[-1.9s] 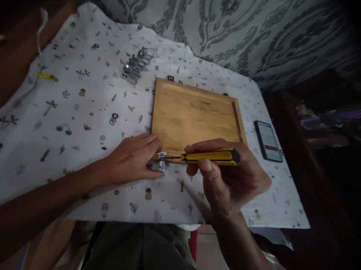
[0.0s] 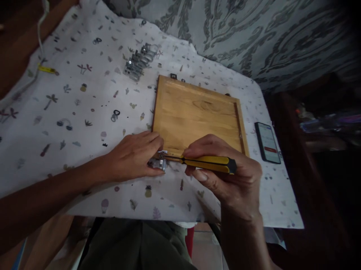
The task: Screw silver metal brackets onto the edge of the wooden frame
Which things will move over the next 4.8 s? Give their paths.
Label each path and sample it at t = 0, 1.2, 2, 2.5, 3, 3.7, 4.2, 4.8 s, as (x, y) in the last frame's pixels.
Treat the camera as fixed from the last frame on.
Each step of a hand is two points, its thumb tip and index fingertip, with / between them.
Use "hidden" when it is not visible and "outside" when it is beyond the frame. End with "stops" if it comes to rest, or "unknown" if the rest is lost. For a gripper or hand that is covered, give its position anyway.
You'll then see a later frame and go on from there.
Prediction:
yellow and black screwdriver: (203, 162) (197, 161) (256, 157) (212, 156) (204, 151) (198, 155) (198, 152) (195, 151)
right hand: (186, 171)/(184, 157) (176, 166)/(180, 155) (247, 157)/(223, 154) (195, 157)/(193, 152) (193, 151)/(191, 147) (181, 160)/(181, 149) (182, 156)/(181, 147) (175, 152)/(181, 149)

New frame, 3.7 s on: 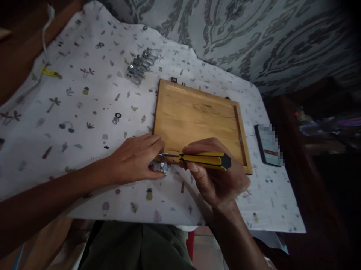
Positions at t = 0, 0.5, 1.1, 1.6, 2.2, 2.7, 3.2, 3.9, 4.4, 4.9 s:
right hand: (183, 163)/(183, 153) (184, 159)/(182, 150) (176, 155)/(182, 152) (195, 166)/(199, 143) (196, 162)/(203, 149) (206, 162)/(204, 136) (197, 158)/(197, 145) (190, 156)/(191, 148) (189, 154)/(195, 147) unknown

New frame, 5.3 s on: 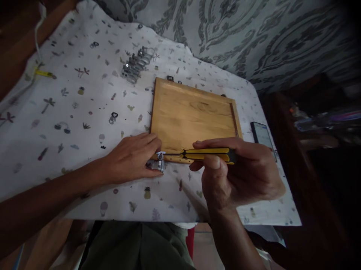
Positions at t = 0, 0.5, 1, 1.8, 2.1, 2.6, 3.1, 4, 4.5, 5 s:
yellow and black screwdriver: (203, 154) (193, 151) (192, 149) (190, 149) (189, 149) (196, 152) (219, 147) (201, 146) (199, 147) (199, 152)
right hand: (200, 155)/(203, 146) (190, 150)/(198, 142) (189, 158)/(187, 136) (180, 151)/(186, 141) (179, 149)/(186, 141) (186, 152)/(191, 143) (221, 143)/(213, 128) (199, 144)/(204, 135) (198, 145)/(202, 136) unknown

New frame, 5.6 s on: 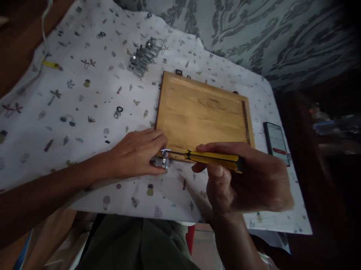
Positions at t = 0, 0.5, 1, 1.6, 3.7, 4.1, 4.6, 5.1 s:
yellow and black screwdriver: (209, 158) (204, 150) (204, 146) (201, 148) (212, 154) (209, 153) (206, 154) (222, 156)
right hand: (201, 157)/(202, 148) (211, 157)/(199, 133) (204, 147)/(196, 135) (193, 151)/(205, 141) (207, 154)/(201, 140) (203, 151)/(199, 142) (202, 148)/(194, 144) (228, 152)/(219, 145)

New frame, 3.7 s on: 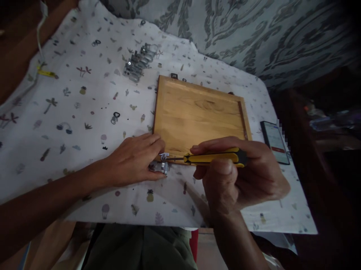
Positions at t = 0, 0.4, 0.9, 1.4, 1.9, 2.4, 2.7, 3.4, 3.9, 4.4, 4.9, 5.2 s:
yellow and black screwdriver: (209, 159) (205, 158) (202, 159) (218, 161) (220, 145) (219, 148) (219, 150) (202, 155) (209, 161) (204, 159) (210, 157) (206, 155)
right hand: (203, 159)/(197, 145) (199, 157)/(194, 147) (198, 153)/(190, 150) (224, 157)/(215, 150) (254, 131)/(231, 137) (241, 136)/(223, 139) (241, 142)/(225, 141) (191, 152)/(194, 146) (209, 157)/(203, 150) (198, 154)/(196, 152) (214, 148)/(210, 145) (206, 147)/(206, 145)

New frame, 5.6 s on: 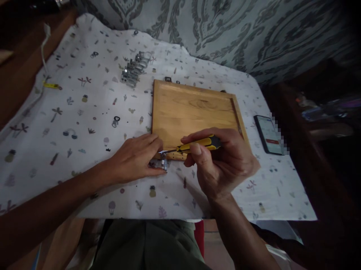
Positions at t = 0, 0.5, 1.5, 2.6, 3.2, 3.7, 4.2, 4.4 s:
yellow and black screwdriver: (193, 147) (209, 148) (203, 148) (216, 128) stops
left hand: (162, 168)/(159, 154) (162, 169)/(156, 155) (160, 168)/(157, 153) (123, 111)/(122, 110) (122, 74)/(116, 66) (121, 77)/(117, 69) (120, 81)/(116, 74) (121, 82)/(117, 74)
right hand: (186, 141)/(187, 140) (218, 137)/(211, 138) (198, 140)/(201, 141) (245, 120)/(225, 123) (240, 121)/(222, 122) (237, 121)/(219, 123) stops

